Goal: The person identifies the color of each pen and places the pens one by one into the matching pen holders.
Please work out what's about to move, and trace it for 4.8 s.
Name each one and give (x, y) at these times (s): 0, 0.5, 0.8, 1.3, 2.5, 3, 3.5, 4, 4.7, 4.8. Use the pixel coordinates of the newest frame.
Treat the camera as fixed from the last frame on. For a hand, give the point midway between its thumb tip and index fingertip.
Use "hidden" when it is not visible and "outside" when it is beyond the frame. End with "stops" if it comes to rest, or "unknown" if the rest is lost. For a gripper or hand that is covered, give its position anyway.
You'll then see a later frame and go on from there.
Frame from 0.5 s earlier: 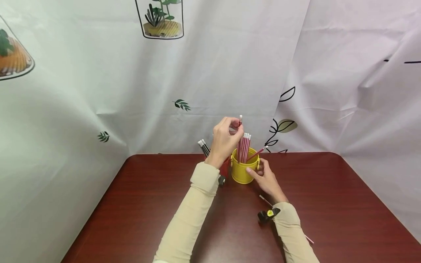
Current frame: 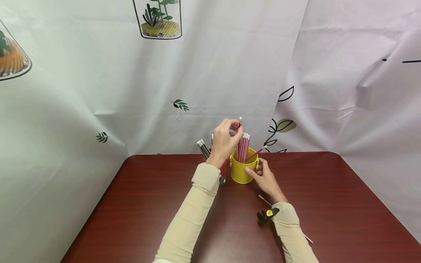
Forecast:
red pencil with white eraser: (239, 141) (238, 154) (237, 156) (238, 156) hidden hidden hidden hidden hidden hidden
red pencil with white eraser: (284, 218) (284, 218) (284, 218) (284, 218) (284, 218) (285, 218) (284, 209) (267, 205) (254, 194) (251, 192)
left hand: (239, 127) (236, 141) (236, 147) (234, 149) (256, 192) (259, 203) (255, 206) (243, 202) (237, 184) (236, 182)

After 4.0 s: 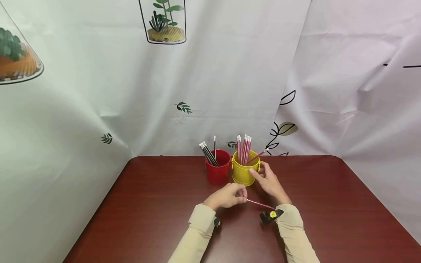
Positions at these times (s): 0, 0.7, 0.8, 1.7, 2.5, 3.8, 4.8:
red pencil with white eraser: (268, 207) (255, 195) (252, 193) (235, 188) (234, 185) (239, 142) (240, 153)
left hand: (244, 203) (238, 185) (238, 183) (235, 173) (235, 171) (240, 126) (240, 140)

